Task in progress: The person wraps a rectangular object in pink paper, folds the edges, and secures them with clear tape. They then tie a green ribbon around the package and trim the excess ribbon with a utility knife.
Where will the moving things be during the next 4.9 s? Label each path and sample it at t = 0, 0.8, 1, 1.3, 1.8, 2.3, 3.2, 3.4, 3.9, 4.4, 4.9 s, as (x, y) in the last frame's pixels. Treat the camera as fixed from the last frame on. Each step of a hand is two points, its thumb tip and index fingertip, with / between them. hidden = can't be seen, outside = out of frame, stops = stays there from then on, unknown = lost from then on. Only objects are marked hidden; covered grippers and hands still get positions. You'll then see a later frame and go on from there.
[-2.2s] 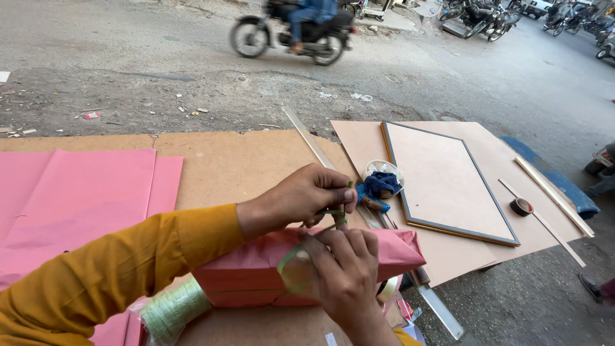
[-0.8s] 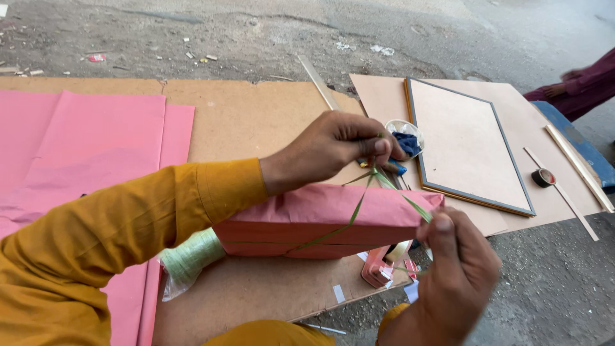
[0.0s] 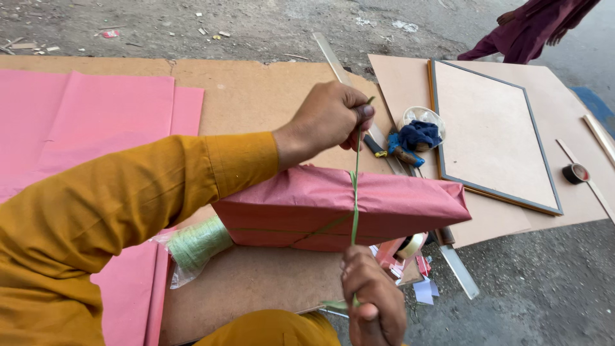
green ribbon: (356, 192) (368, 239) (346, 226) (357, 212) (392, 231) (357, 192) (399, 201) (391, 197) (386, 194) (364, 187) (363, 196)
left hand: (372, 106)/(364, 132) (366, 219)/(394, 207) (378, 201)/(378, 200) (399, 155)/(383, 177) (392, 218)/(403, 209) (397, 200)/(399, 194) (378, 203)/(393, 207) (378, 196)/(380, 191) (372, 210)/(391, 191) (341, 173)/(337, 168) (353, 176)/(354, 174)
right hand: (380, 319)/(361, 309) (382, 218)/(361, 243) (386, 227)/(361, 250) (373, 263)/(358, 271) (463, 281)/(425, 282) (416, 212)/(413, 220) (450, 214)/(425, 210) (449, 215)/(426, 211) (441, 212)/(417, 213) (446, 218)/(429, 220) (444, 227)/(430, 230)

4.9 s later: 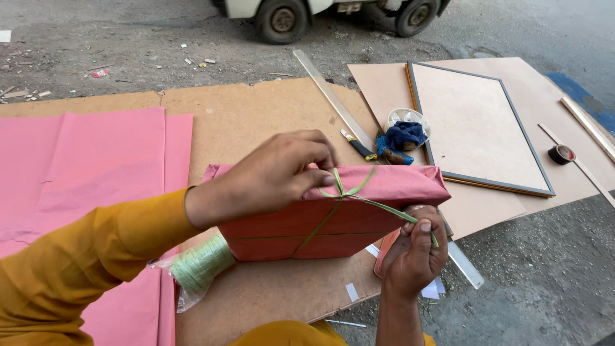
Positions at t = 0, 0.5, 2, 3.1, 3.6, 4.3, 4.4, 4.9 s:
pink paper-wrapped package: (325, 210) (325, 210) (325, 210) (325, 210) (325, 210) (294, 214) (286, 215) (275, 207)
green ribbon: (344, 196) (369, 189) (339, 175) (344, 209) (352, 211) (329, 213) (322, 214) (313, 201)
left hand: (330, 178)/(332, 176) (357, 202)/(363, 194) (353, 214)/(360, 196) (322, 227)/(333, 205) (279, 229)/(257, 194) (214, 244)/(219, 216) (218, 242)/(220, 217) (221, 232)/(224, 207)
right hand: (425, 218)/(413, 223) (381, 212)/(396, 205) (368, 203)/(355, 175) (374, 203)/(373, 192) (446, 209)/(450, 169) (394, 236)/(395, 214) (387, 236)/(388, 214) (365, 224)/(364, 208)

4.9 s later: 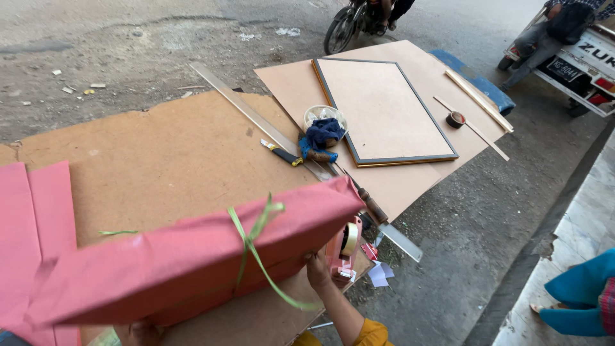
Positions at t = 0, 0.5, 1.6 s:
pink paper-wrapped package: (202, 264) (229, 242) (461, 258)
green ribbon: (248, 241) (235, 238) (467, 262)
left hand: (139, 314)/(142, 279) (120, 263)/(137, 262) (398, 228)/(381, 238)
right hand: (309, 248)/(306, 230) (323, 246)/(322, 238) (555, 330)/(538, 326)

